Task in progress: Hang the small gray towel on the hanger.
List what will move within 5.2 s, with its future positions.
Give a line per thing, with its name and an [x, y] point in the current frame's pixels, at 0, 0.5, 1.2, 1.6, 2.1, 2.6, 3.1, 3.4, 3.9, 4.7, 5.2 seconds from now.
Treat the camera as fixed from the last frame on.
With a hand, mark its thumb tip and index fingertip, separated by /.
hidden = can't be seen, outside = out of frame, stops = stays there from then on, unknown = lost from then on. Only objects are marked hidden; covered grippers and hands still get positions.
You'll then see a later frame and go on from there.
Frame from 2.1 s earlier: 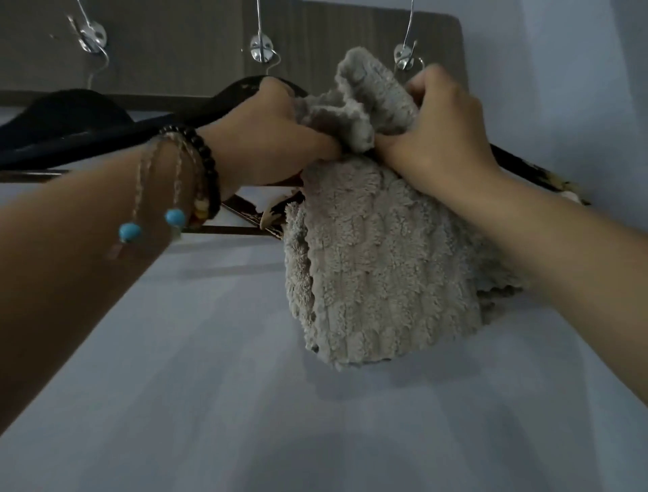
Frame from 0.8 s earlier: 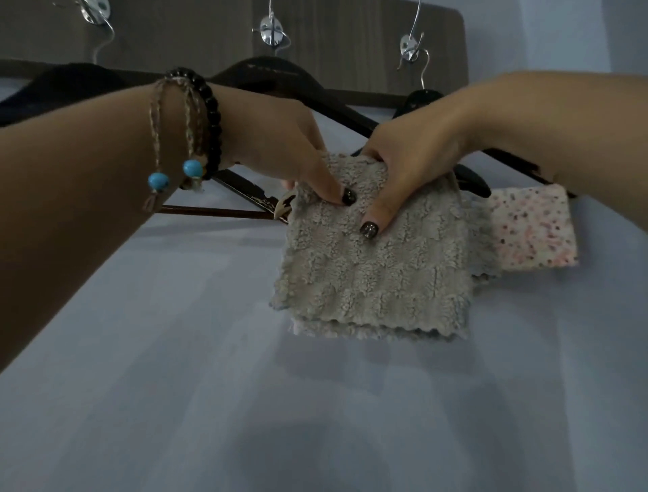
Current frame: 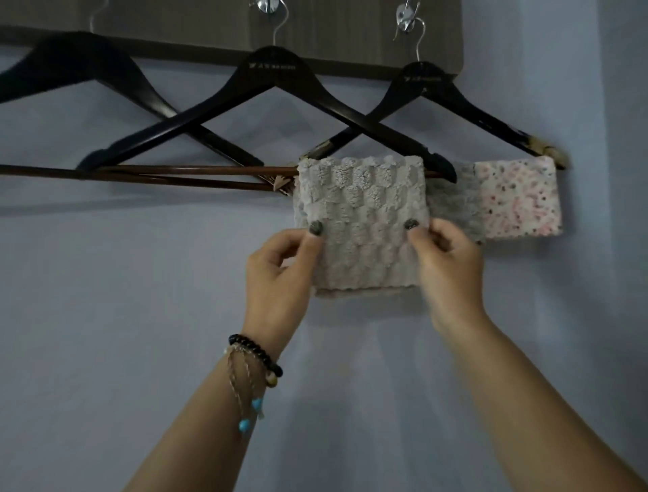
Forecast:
small gray textured towel: [362, 223] [374, 207] [376, 210] [353, 214] [341, 213] [362, 213] [351, 209] [364, 214] [358, 237] [358, 237] hidden
left hand: [310, 232]/[322, 241] [319, 194]/[304, 184] [321, 216]/[321, 200] [323, 218]/[316, 203] [324, 223]/[333, 216] [312, 201]/[330, 228] [318, 211]/[335, 200] [327, 226]/[306, 216] [322, 309]/[302, 288] unknown
right hand: [411, 226]/[406, 234] [407, 160]/[402, 176] [386, 164]/[377, 179] [379, 202]/[391, 188] [346, 258]/[350, 200] [382, 254]/[375, 240] [398, 210]/[398, 209] [421, 222]/[413, 231] [427, 321]/[423, 313] unknown

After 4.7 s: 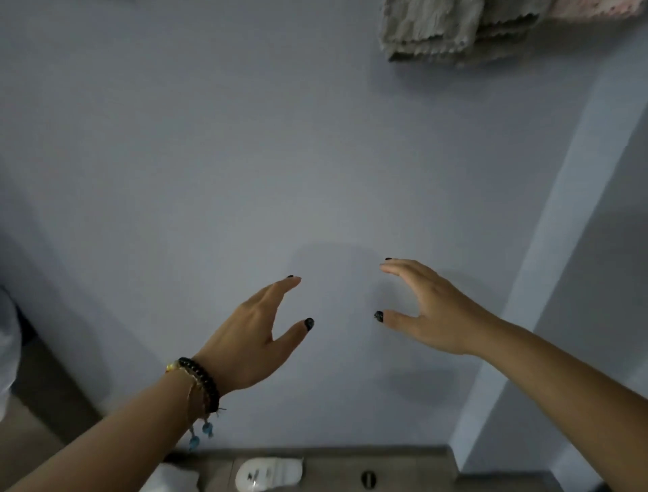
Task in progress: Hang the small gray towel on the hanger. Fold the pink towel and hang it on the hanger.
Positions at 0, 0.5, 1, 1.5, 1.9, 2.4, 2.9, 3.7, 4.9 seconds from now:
left hand: [310, 320]/[301, 272] [254, 469]/[239, 411] outside outside outside outside outside outside outside
right hand: [378, 312]/[378, 262] [338, 457]/[342, 391] outside outside outside outside outside outside outside/[190, 491]

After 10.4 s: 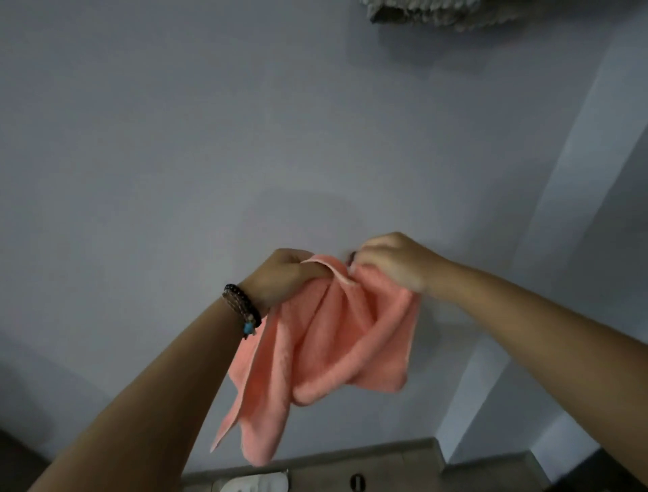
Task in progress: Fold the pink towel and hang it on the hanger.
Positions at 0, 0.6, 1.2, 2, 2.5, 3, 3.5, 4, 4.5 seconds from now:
pink towel: [324, 340] [327, 326] [369, 319] [338, 385] [325, 381] [389, 390] [388, 372] [363, 380] [332, 374]
left hand: [333, 269]/[334, 277] [286, 294]/[271, 302] [289, 308]/[275, 315] [274, 334]/[279, 341] [293, 308]/[308, 299] [331, 286]/[345, 276] [344, 285]/[358, 272] [354, 308]/[352, 281] [311, 291]/[289, 287]
right hand: [353, 265]/[352, 277] [367, 219]/[389, 226] [415, 236]/[439, 245] [352, 317]/[361, 325] [375, 329]/[362, 324] [366, 301]/[373, 304] [367, 283]/[366, 281] [349, 272]/[356, 270] [330, 293]/[333, 295]

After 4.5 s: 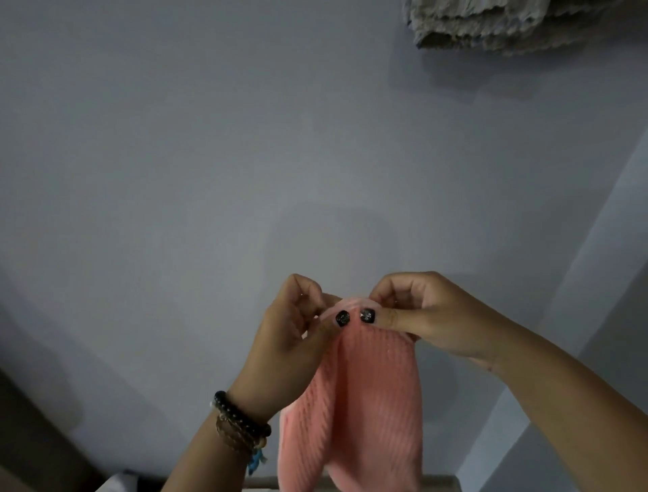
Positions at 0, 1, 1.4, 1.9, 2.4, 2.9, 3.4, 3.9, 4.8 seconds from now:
pink towel: [359, 401] [372, 379] [363, 362] [392, 333] [391, 322] [414, 336] [438, 378] [344, 328] [364, 361]
left hand: [342, 311]/[320, 306] [319, 376]/[295, 382] [306, 333]/[274, 342] [306, 282]/[272, 291] [285, 254]/[267, 254] [303, 266]/[317, 251] [415, 244]/[424, 264] [282, 196]/[287, 216] [319, 263]/[322, 277]
right hand: [362, 316]/[364, 317] [425, 267]/[430, 274] [452, 262]/[457, 270] [489, 232]/[492, 240] [521, 206]/[519, 210] [413, 219]/[421, 218] [464, 300]/[483, 298] [439, 361]/[444, 372] [431, 295]/[411, 286]

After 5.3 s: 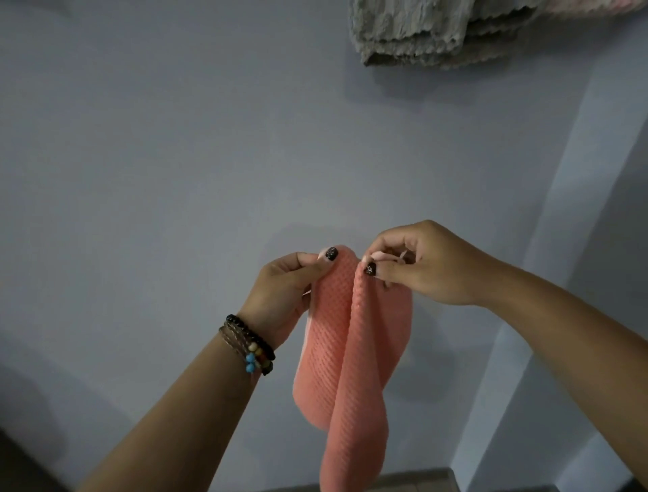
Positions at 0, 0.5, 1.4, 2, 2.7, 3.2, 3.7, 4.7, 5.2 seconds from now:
pink towel: [352, 355] [342, 366] [327, 376] [376, 316] [374, 312] [363, 308] [353, 341] [343, 299] [381, 155]
left hand: [333, 259]/[332, 272] [319, 268]/[340, 266] [328, 292]/[312, 298] [332, 369]/[321, 385] [300, 362]/[272, 339] [253, 318]/[263, 315] [319, 262]/[312, 269] [335, 264]/[326, 221] [282, 74]/[278, 67]
right hand: [368, 268]/[362, 274] [343, 275]/[341, 271] [336, 270]/[342, 267] [399, 197]/[407, 202] [454, 217]/[456, 221] [455, 200]/[457, 210] [433, 295]/[449, 296] [357, 245]/[354, 240] [389, 39]/[379, 50]

